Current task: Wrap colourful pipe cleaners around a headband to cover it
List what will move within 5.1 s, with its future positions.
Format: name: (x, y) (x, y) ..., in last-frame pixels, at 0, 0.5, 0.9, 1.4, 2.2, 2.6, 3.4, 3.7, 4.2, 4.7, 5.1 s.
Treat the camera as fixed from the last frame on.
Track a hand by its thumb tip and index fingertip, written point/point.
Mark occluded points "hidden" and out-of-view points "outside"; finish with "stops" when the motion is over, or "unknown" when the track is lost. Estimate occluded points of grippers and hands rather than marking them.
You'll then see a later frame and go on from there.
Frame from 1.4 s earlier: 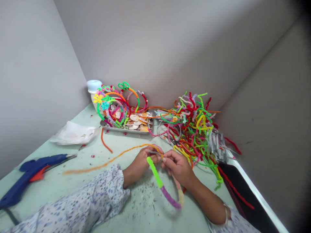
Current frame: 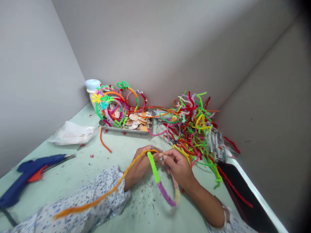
headband wrapped in green, purple and cream: (177, 199) (172, 197) (171, 199) (166, 200) (159, 199) (158, 198) (157, 197) (157, 196) (165, 188) (173, 183) (170, 186)
long yellow-orange pipe cleaner: (118, 184) (116, 168) (119, 158) (118, 158) (115, 179) (111, 180) (110, 176) (116, 162) (127, 139) (151, 120) (162, 125)
left hand: (163, 154)/(164, 154) (162, 153)/(161, 155) (162, 154)/(161, 155) (162, 154)/(161, 155) (163, 153)/(159, 155) (161, 152)/(159, 156) (162, 152)/(160, 158) (161, 153)/(159, 155) (161, 154)/(162, 153) (158, 147)/(158, 147) (154, 145)/(155, 150)

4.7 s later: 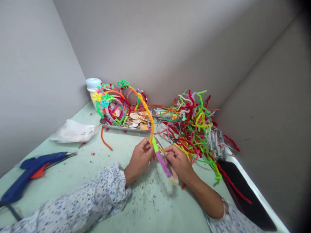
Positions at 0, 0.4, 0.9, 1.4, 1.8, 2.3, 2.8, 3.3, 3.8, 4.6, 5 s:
headband wrapped in green, purple and cream: (173, 181) (170, 183) (175, 182) (198, 175) (204, 172) (200, 173) (185, 181) (172, 191) (165, 196) (164, 200) (163, 200)
long yellow-orange pipe cleaner: (151, 119) (162, 124) (157, 116) (179, 122) (185, 127) (184, 129) (182, 128) (181, 127) stops
left hand: (158, 146)/(158, 145) (154, 143)/(155, 149) (162, 154)/(162, 149) (163, 153)/(165, 153) (164, 155)/(164, 155) (164, 155)/(164, 155) (161, 153)/(160, 154) (160, 154)/(160, 154) (160, 154)/(159, 154) (159, 155)/(158, 156) (159, 151)/(158, 153)
right hand: (166, 153)/(165, 154) (165, 154)/(164, 155) (166, 153)/(165, 154) (166, 155)/(167, 156) (167, 157)/(167, 157) (166, 156)/(166, 156) (163, 155)/(164, 157) (162, 156)/(162, 158) (162, 155)/(162, 158) (162, 158)/(161, 158) (163, 157)/(163, 160)

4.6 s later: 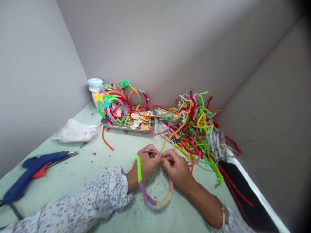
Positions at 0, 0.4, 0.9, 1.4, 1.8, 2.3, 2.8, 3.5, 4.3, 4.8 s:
headband wrapped in green, purple and cream: (165, 202) (164, 202) (175, 200) (174, 202) (174, 204) (172, 204) (168, 203) (167, 204) (164, 199) (162, 197)
long yellow-orange pipe cleaner: (180, 127) (181, 128) (182, 126) (183, 125) (183, 124) (183, 125) (183, 126) (181, 130) (175, 140) (175, 141)
left hand: (160, 156)/(159, 157) (160, 153)/(158, 154) (156, 156)/(163, 156) (156, 156)/(164, 155) stops
right hand: (163, 159)/(162, 159) (164, 158)/(164, 161) (164, 158)/(164, 159) (164, 158)/(164, 160) (164, 158)/(165, 159) (165, 157)/(166, 160) (166, 158)/(166, 159) (168, 158)/(166, 157) (168, 157)/(166, 153) (169, 156)/(165, 152)

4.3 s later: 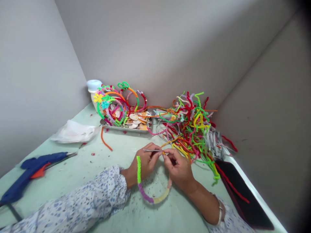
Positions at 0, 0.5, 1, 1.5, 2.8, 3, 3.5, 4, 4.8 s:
headband wrapped in green, purple and cream: (162, 198) (160, 196) (160, 193) (159, 190) (161, 191) (160, 193) (159, 196) stops
long yellow-orange pipe cleaner: (173, 140) (173, 141) (171, 141) (170, 141) (158, 137) (159, 139) (159, 141) (160, 142) (161, 144)

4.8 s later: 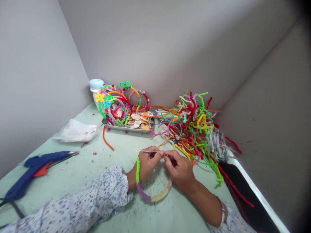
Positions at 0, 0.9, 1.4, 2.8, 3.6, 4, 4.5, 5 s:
headband wrapped in green, purple and cream: (160, 197) (159, 197) (160, 192) (186, 184) (177, 195) (169, 200) (166, 201) (164, 198)
long yellow-orange pipe cleaner: (163, 144) (164, 144) (167, 142) (152, 140) (131, 157) (129, 156) (129, 147) (126, 152)
left hand: (163, 152)/(162, 158) (163, 152)/(161, 159) (164, 155)/(165, 154) (161, 151)/(167, 146) (164, 155)/(163, 153) (163, 154)/(160, 155) (161, 155)/(159, 156) (161, 152)/(158, 154)
right hand: (167, 157)/(164, 154) (167, 158)/(163, 153) (169, 154)/(165, 151) (170, 149)/(167, 149) (165, 155)/(164, 156) (164, 156)/(163, 157) stops

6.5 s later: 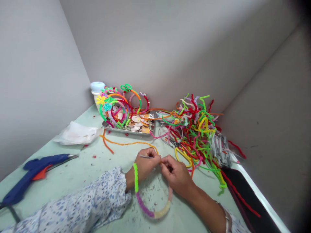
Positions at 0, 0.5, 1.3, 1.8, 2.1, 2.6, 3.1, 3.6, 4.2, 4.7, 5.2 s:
headband wrapped in green, purple and cream: (163, 212) (164, 203) (168, 205) (168, 206) (168, 206) (168, 205) (167, 204) (167, 205) (166, 203) (164, 204) (172, 195)
long yellow-orange pipe cleaner: (130, 144) (131, 148) (135, 137) (138, 137) (135, 141) (136, 141) (136, 140) (135, 141) (132, 144) (134, 143) (144, 140)
left hand: (159, 157)/(156, 160) (159, 150)/(158, 158) (159, 156)/(162, 157) (158, 156)/(163, 157) (158, 157)/(163, 158) (158, 157)/(162, 157) (157, 156)/(160, 158) (159, 156)/(163, 157) (160, 155)/(162, 160) (160, 156)/(162, 156) (163, 157)/(164, 158)
right hand: (162, 164)/(160, 165) (164, 161)/(163, 164) (164, 161)/(163, 164) (165, 161)/(164, 163) (164, 162)/(163, 163) (165, 161)/(163, 157) (165, 161)/(162, 160) (165, 161)/(164, 159) (165, 160)/(163, 157) (166, 160)/(162, 156) (170, 155)/(169, 152)

